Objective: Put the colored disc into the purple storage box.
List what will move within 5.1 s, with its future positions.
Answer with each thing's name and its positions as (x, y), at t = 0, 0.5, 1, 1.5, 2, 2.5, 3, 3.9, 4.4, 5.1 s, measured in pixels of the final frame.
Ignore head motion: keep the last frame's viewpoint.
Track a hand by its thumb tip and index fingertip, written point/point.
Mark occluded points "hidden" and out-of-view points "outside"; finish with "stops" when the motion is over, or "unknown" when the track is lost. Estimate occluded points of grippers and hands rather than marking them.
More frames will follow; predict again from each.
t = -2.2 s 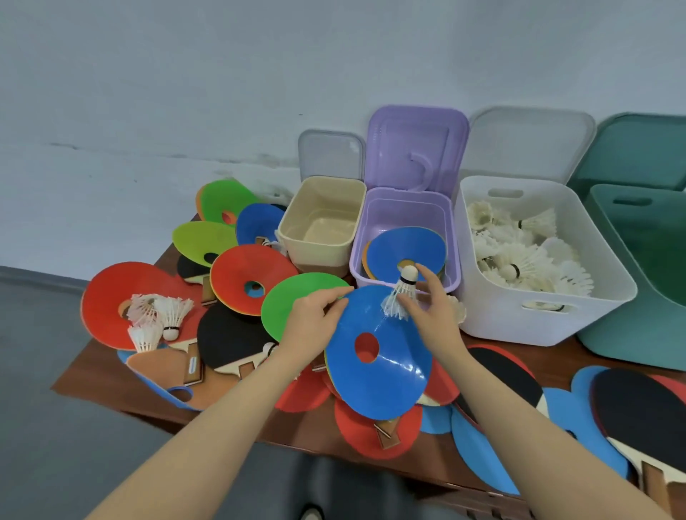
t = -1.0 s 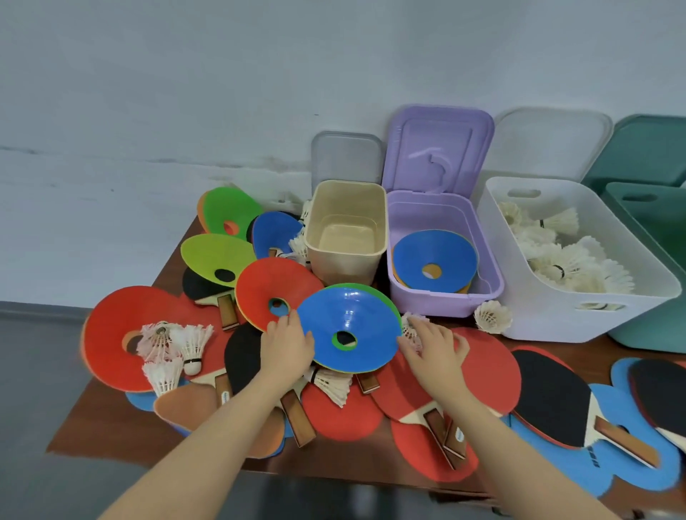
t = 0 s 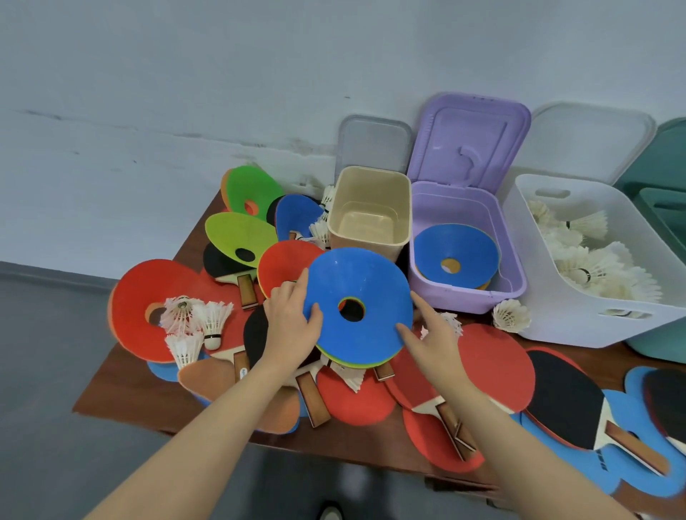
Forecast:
blue disc cone: (358, 307) (438, 253) (448, 253) stops
green disc cone: (359, 365) (446, 297) (479, 262) (505, 234) (502, 246) (502, 246) hidden hidden hidden hidden
white shuttlecock: (449, 325) (449, 325) (449, 325) (449, 325) (450, 327) (446, 325) (465, 292) (569, 194) (564, 194) hidden
cream shuttlecock: (511, 315) (511, 315) (511, 315) (511, 315) (511, 315) (515, 314) (541, 304) (635, 189) (598, 194) (628, 197)
left hand: (314, 303)/(305, 268) (404, 243)/(404, 211) (434, 233)/(429, 206) (451, 253)/(447, 228) (446, 331)/(444, 324) (442, 334)/(442, 307) (479, 313)/(454, 285) (574, 198)/(565, 164) (566, 199)/(564, 172) (520, 199)/(495, 187)
right hand: (399, 325)/(404, 287) (487, 264)/(492, 234) (487, 254)/(500, 235) (503, 274)/(497, 267) (496, 343)/(509, 319) (517, 336)/(512, 331) (547, 322)/(537, 322) (643, 196)/(641, 195) (597, 209)/(591, 202) (549, 215)/(535, 209)

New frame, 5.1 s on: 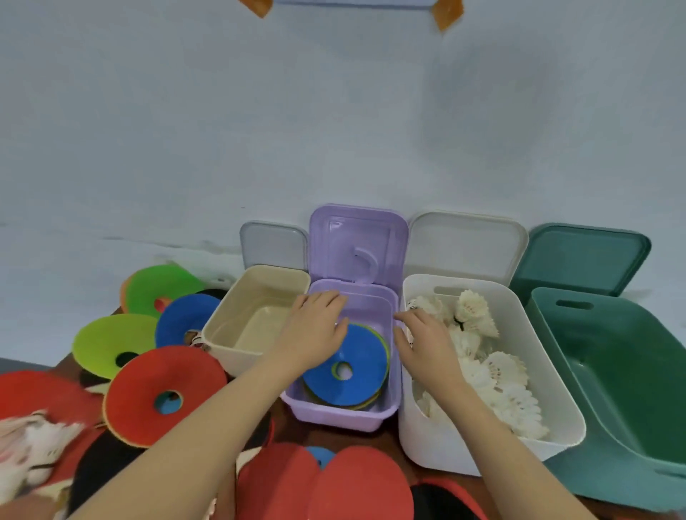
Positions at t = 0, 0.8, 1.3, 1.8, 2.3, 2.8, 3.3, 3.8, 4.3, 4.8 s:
red disc cone: (165, 395) (165, 395) (170, 397) (149, 398) (167, 384) (160, 389) (159, 427) (155, 438) (184, 387) (323, 329)
lime disc cone: (115, 344) (115, 344) (115, 344) (115, 344) (115, 347) (85, 354) (116, 483) (182, 380) (212, 321) (339, 274)
left hand: (349, 318)/(346, 299) (120, 397)/(116, 359) (107, 397)/(119, 359) (80, 379)/(95, 351) (82, 355)/(55, 343) (25, 355)/(35, 333) (92, 389)/(112, 374) (103, 414)/(112, 381) (127, 362)/(135, 329) (282, 302)/(292, 274)
right hand: (396, 329)/(394, 320) (200, 408)/(227, 394) (191, 418)/(218, 393) (181, 410)/(188, 388) (198, 392)/(198, 363) (193, 393)/(195, 370) (199, 427)/(202, 405) (179, 438)/(200, 412) (213, 391)/(222, 361) (353, 330)/(360, 308)

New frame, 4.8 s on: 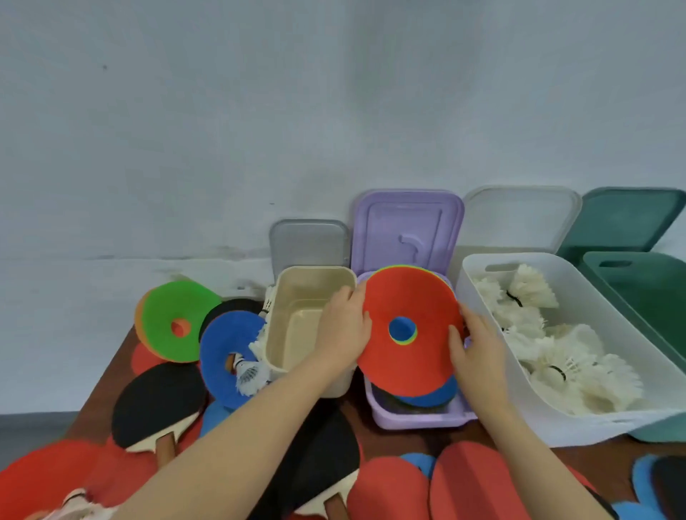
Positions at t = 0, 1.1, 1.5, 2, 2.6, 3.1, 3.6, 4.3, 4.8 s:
red disc cone: (409, 330) (415, 352) stops
green and orange disc cones: (177, 319) (177, 319) (177, 319) (173, 319) (141, 318) (161, 421) (142, 365) (121, 462) (112, 476)
blue disc cone: (230, 356) (230, 356) (230, 356) (223, 332) (200, 348) (157, 372) (168, 409) (170, 407) (164, 404)
white feather shuttlecock: (250, 374) (250, 374) (250, 374) (250, 374) (232, 370) (214, 366) (222, 371) (237, 360) (237, 360)
left hand: (364, 309)/(366, 275) (192, 334)/(189, 301) (147, 346)/(129, 316) (150, 330)/(145, 308) (79, 326)/(74, 293) (107, 381)/(127, 369) (118, 402)/(124, 385) (103, 387)/(112, 362) (95, 396)/(93, 363)
right hand: (453, 327)/(453, 303) (262, 352)/(270, 337) (192, 368)/(206, 351) (205, 369)/(204, 369) (199, 359)/(196, 345) (160, 401)/(163, 392) (158, 423)/(169, 408) (191, 427)/(217, 395) (186, 421)/(197, 377)

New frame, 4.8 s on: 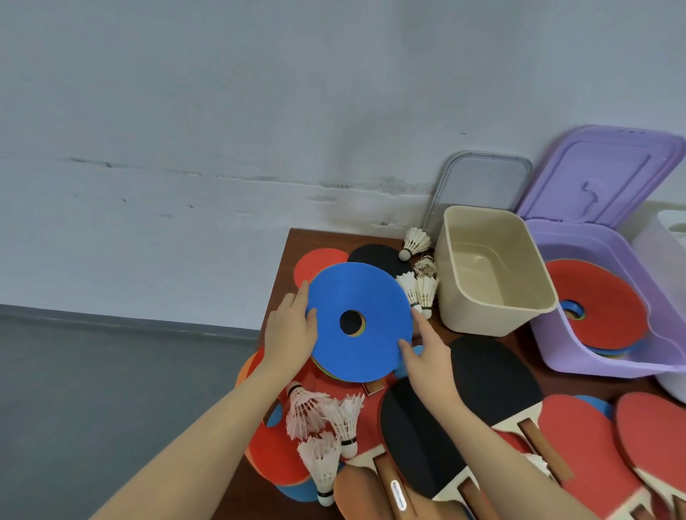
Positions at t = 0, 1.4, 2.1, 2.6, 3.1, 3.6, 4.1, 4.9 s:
green and orange disc cones: (334, 375) (621, 257) hidden hidden hidden hidden hidden hidden
blue disc cone: (358, 322) (569, 301) (583, 293) stops
red and orange disc cones: (273, 429) (273, 429) (273, 429) (280, 410) (283, 403) (278, 402) (272, 400) (330, 354)
pinkish shuttlecock: (303, 411) (303, 411) (303, 411) (303, 411) (308, 405) (300, 411) (306, 389) (369, 367)
white shuttlecock: (345, 422) (345, 422) (345, 422) (345, 422) (334, 413) (332, 406) (331, 399) (390, 392)
left hand: (312, 306)/(304, 276) (577, 278)/(566, 253) (408, 344)/(397, 315) (260, 412)/(241, 370) (246, 402)/(238, 365) (255, 404)/(241, 368) (234, 415)/(214, 376) (287, 360)/(270, 322)
right hand: (401, 338)/(407, 300) (629, 308)/(630, 290) (486, 366)/(474, 348) (327, 471)/(325, 400) (318, 438)/(318, 380) (305, 443)/(304, 389) (317, 416)/(318, 377) (368, 410)/(365, 360)

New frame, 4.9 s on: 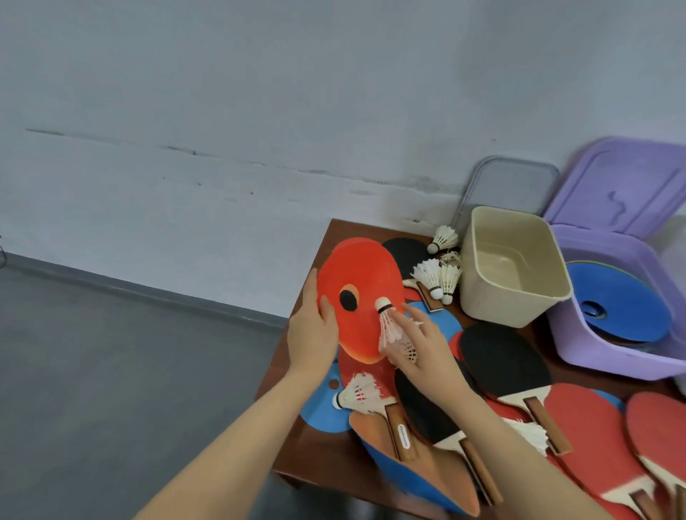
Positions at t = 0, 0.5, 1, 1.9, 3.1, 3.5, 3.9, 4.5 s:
red and orange disc cones: (359, 298) (401, 292) (406, 307) (501, 408) (430, 450) (448, 400) (504, 323) (644, 284)
orange and blue disc cones: (413, 466) (413, 466) (413, 466) (419, 459) (354, 447) (380, 344) (454, 260) (599, 225)
pinkish shuttlecock: (390, 325) (437, 357) (581, 373) stops
white shuttlecock: (406, 348) (460, 339) (506, 337) stops
left hand: (325, 294)/(315, 265) (376, 285)/(368, 257) (370, 292)/(365, 265) (408, 419)/(359, 405) (346, 457)/(344, 418) (392, 371)/(393, 343) (460, 275)/(462, 256) (615, 245)/(614, 224)
right hand: (386, 346)/(388, 310) (458, 336)/(456, 324) (445, 329)/(462, 298) (587, 443)/(593, 406) (513, 465)/(510, 424) (511, 397)/(510, 365) (558, 328)/(571, 301) outside

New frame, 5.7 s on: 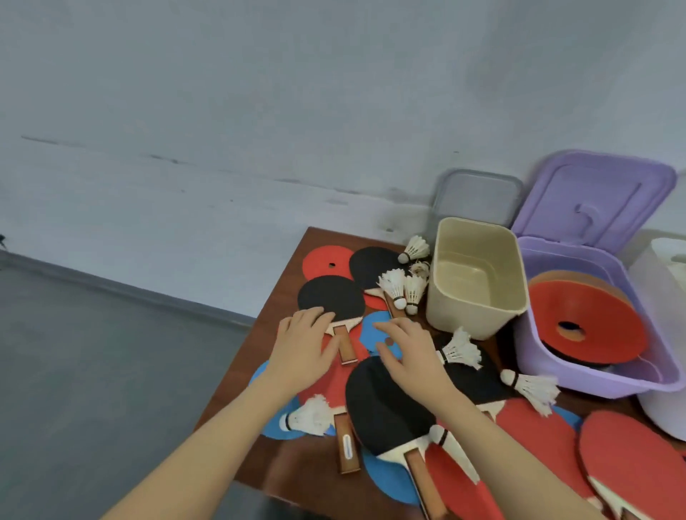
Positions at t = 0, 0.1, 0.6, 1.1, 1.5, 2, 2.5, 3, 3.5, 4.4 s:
white shuttlecock: (309, 417) (309, 417) (307, 414) (353, 382) (407, 384) (443, 346) (663, 299) outside outside hidden
white shuttlecock with black band: (454, 450) (454, 450) (454, 450) (454, 450) (452, 444) (498, 400) outside outside outside hidden
left hand: (338, 333)/(333, 312) (319, 363)/(314, 336) (314, 423)/(315, 392) (358, 388)/(359, 348) (409, 387)/(408, 348) (452, 353)/(446, 305) (667, 308)/(647, 272) outside outside (512, 333)/(493, 325)
right hand: (377, 342)/(373, 325) (342, 368)/(339, 345) (312, 425)/(320, 396) (406, 412)/(410, 393) (442, 447)/(444, 407) (489, 404)/(487, 380) outside outside outside (584, 368)/(572, 356)

